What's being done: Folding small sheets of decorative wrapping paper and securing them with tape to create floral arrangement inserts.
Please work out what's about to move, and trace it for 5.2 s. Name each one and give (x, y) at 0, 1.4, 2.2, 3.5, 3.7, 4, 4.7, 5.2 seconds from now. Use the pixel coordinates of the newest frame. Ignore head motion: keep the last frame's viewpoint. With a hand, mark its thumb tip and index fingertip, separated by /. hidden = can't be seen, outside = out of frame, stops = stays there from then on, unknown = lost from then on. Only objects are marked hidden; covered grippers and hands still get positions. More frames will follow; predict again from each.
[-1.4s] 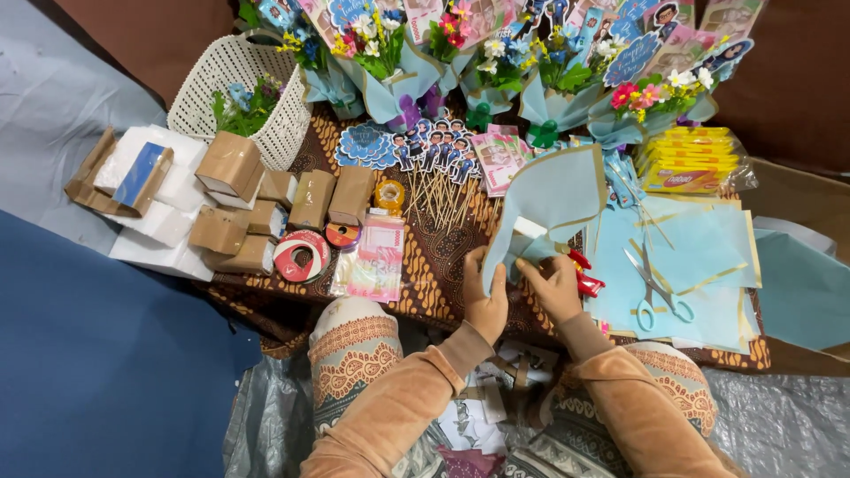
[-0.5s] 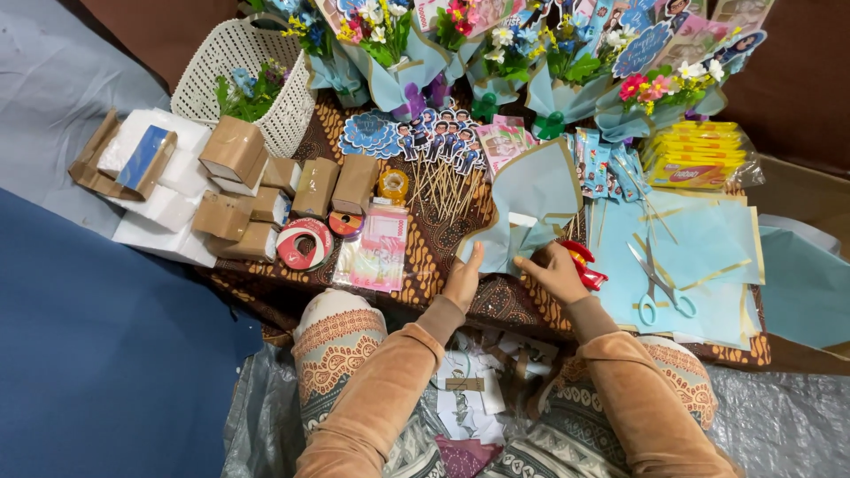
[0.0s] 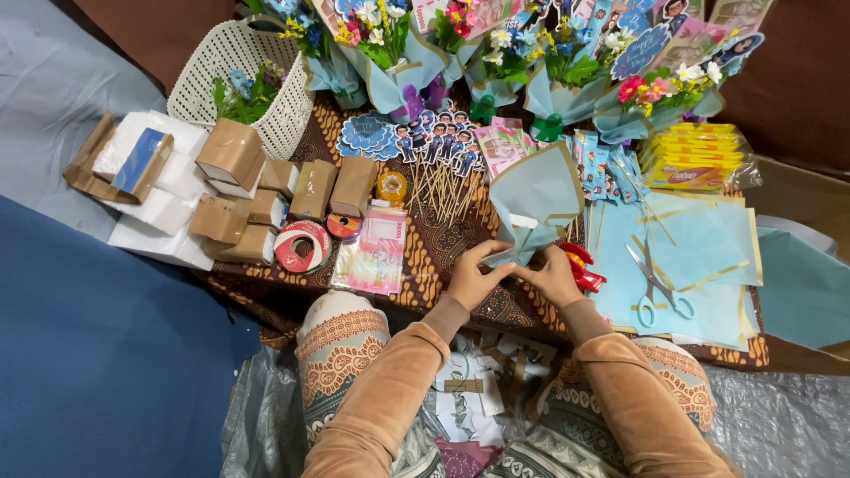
light blue gold-edged paper wrap around a foam block: (534, 210) (542, 202) (559, 198) (548, 199) (540, 199) (545, 197) (544, 198) (522, 220)
left hand: (519, 266)/(515, 247) (513, 264)/(513, 227) (509, 257)/(504, 250) (507, 253)/(497, 236) (501, 249)/(494, 234) (497, 252)/(488, 240) (505, 254)/(493, 257) (499, 277)/(500, 260)
right hand: (509, 265)/(523, 246) (513, 258)/(527, 243) (527, 248)/(538, 235) (532, 252)/(541, 234) (522, 255)/(535, 241) (521, 257)/(535, 241) (516, 257)/(531, 238) (504, 278)/(516, 244)

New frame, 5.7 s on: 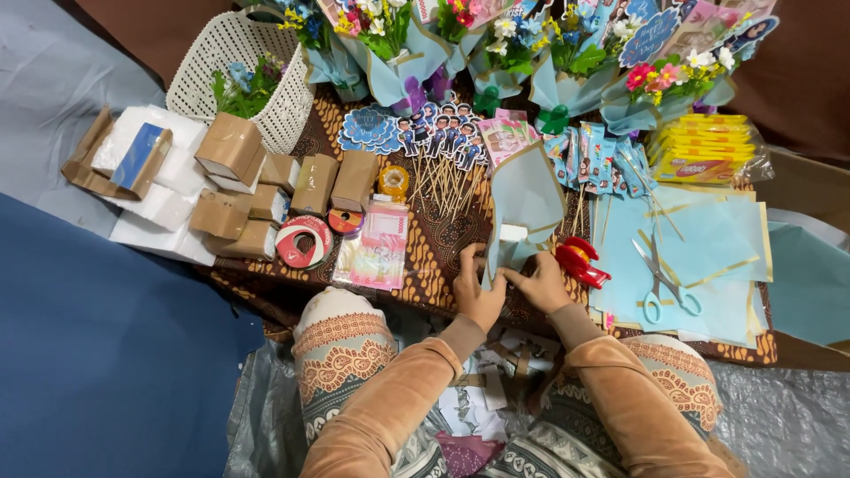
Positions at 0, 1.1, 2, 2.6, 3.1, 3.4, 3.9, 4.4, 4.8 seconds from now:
light blue gold-edged paper wrap around a foam block: (522, 215) (512, 213) (516, 211) (507, 208) (508, 211) (508, 210) (514, 208) (499, 207) (516, 192)
left hand: (497, 272)/(484, 245) (484, 249)/(477, 241) (487, 248)/(480, 268) (488, 243)/(490, 257) (475, 245)/(474, 243) (516, 268)/(477, 240) (487, 215)/(487, 208) (490, 214)/(466, 193) (450, 180)/(449, 165)
right hand: (501, 272)/(511, 246) (507, 270)/(510, 239) (511, 268)/(514, 239) (503, 271)/(507, 236) (504, 265)/(510, 242) (506, 264)/(510, 243) (501, 264)/(511, 239) (504, 259)/(504, 242) (501, 250)/(514, 227)

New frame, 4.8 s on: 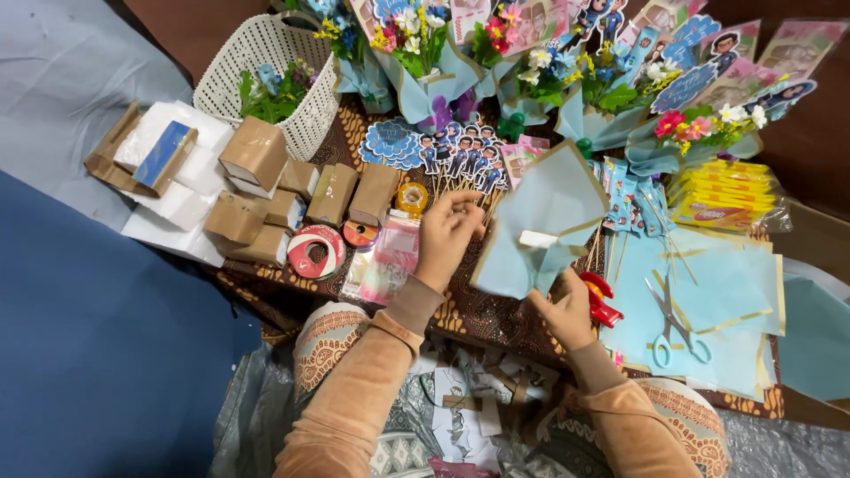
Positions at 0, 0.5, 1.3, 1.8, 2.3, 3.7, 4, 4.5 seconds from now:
light blue gold-edged paper wrap around a foam block: (542, 228) (582, 222) (612, 222) (605, 223) (585, 302) (561, 292) (564, 287) (580, 286)
left hand: (480, 213)/(480, 197) (552, 280)/(532, 267) (573, 275)/(542, 214) (567, 274)/(558, 236) (536, 330)/(540, 295) (537, 316)/(546, 285) (538, 303)/(549, 298) (547, 307)/(553, 299)
right hand: (522, 285)/(537, 263) (540, 279)/(554, 264) (556, 283)/(579, 261) (619, 288)/(634, 239) (605, 303)/(612, 273) (572, 287)/(564, 301) (572, 290)/(565, 302) (608, 286)/(596, 286)

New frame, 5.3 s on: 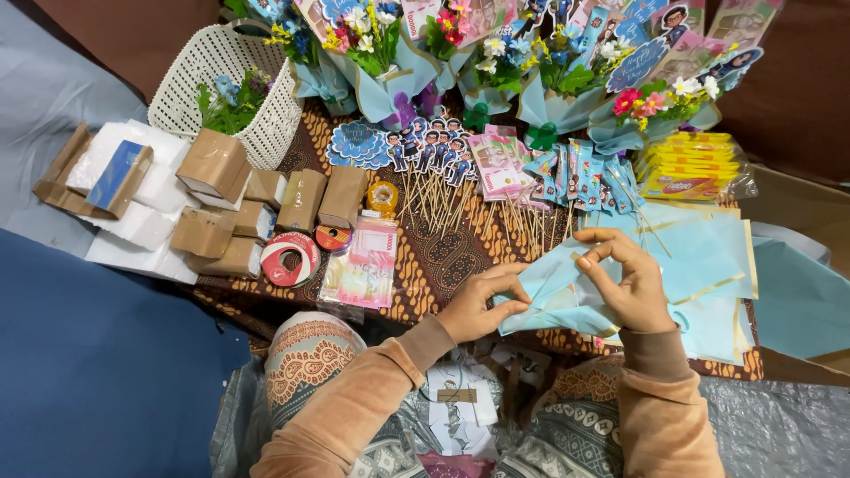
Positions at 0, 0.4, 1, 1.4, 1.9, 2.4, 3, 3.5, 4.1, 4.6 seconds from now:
light blue gold-edged paper wrap around a foam block: (558, 289) (547, 286) (510, 223) (527, 212) (531, 209) (533, 209) (544, 213) (535, 212) (516, 221) (530, 216)
left hand: (527, 305)/(529, 299) (520, 305)/(525, 302) (479, 262)/(478, 266) (500, 267)/(500, 266) (482, 282)/(514, 266) (525, 274)/(496, 261) (508, 252)/(495, 241) (489, 218)/(489, 218) (487, 221)/(478, 227) (491, 225)/(487, 226)
right hand: (580, 261)/(585, 268) (556, 256)/(566, 262) (577, 247)/(583, 260) (512, 258)/(501, 263) (514, 261)/(513, 263) (499, 263)/(509, 272) (506, 265)/(518, 268) (500, 272)/(515, 272) (490, 284)/(505, 292) (493, 279)/(506, 278)

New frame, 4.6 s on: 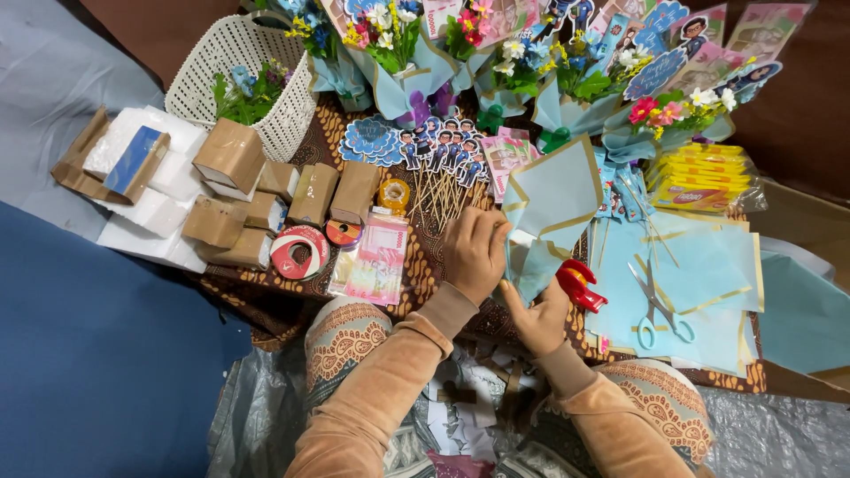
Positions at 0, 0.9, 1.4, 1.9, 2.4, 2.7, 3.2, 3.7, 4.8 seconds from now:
light blue gold-edged paper wrap around a foam block: (547, 218) (572, 213) (549, 213) (523, 216) (524, 216) (525, 219) (514, 205) (557, 255) (548, 288)
left hand: (508, 225)/(503, 226) (526, 257)/(527, 255) (533, 262)/(495, 219) (523, 266)/(511, 247) (525, 272)/(512, 252) (526, 275)/(514, 259) (529, 249)/(518, 244) (541, 275)/(539, 272) (528, 302)/(522, 299)
right hand: (506, 279)/(519, 279) (527, 269)/(538, 266) (525, 266)/(530, 268) (506, 279)/(513, 278) (513, 270)/(522, 278) (514, 274)/(521, 283) (628, 261)/(632, 253) (559, 315)/(561, 304) (547, 308)/(541, 288)

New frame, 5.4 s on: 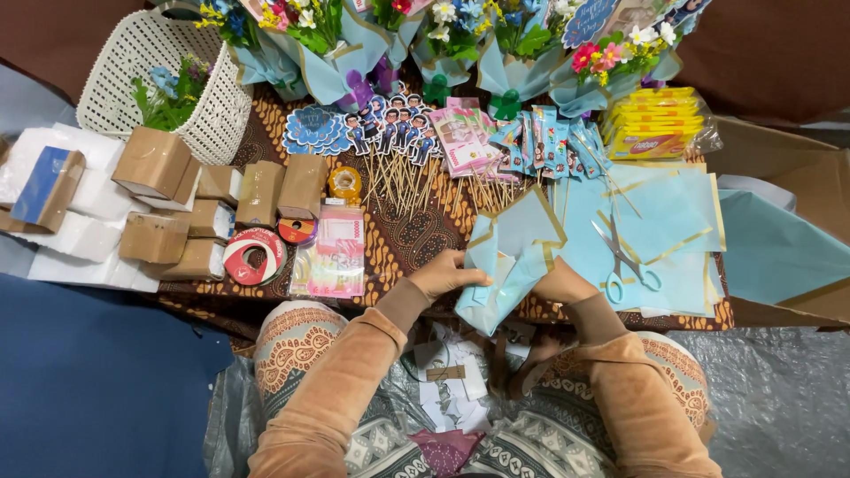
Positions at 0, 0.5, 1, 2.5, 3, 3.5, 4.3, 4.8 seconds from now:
light blue gold-edged paper wrap around a foam block: (506, 260) (508, 263) (508, 258) (498, 230) (484, 239) (493, 255) (493, 228) (493, 228)
left hand: (492, 285)/(492, 276) (489, 285)/(490, 277) (494, 280)/(491, 274) (493, 269)/(477, 245) (482, 270)/(472, 220) (486, 281)/(484, 232) (486, 272)/(492, 250) (486, 273)/(491, 249)
right hand: (502, 277)/(498, 267) (525, 278)/(524, 276) (536, 277)/(538, 286) (492, 273)/(490, 271) (491, 249)/(487, 251) (500, 243)/(499, 244) (492, 260)/(486, 262) (486, 258)/(481, 257)

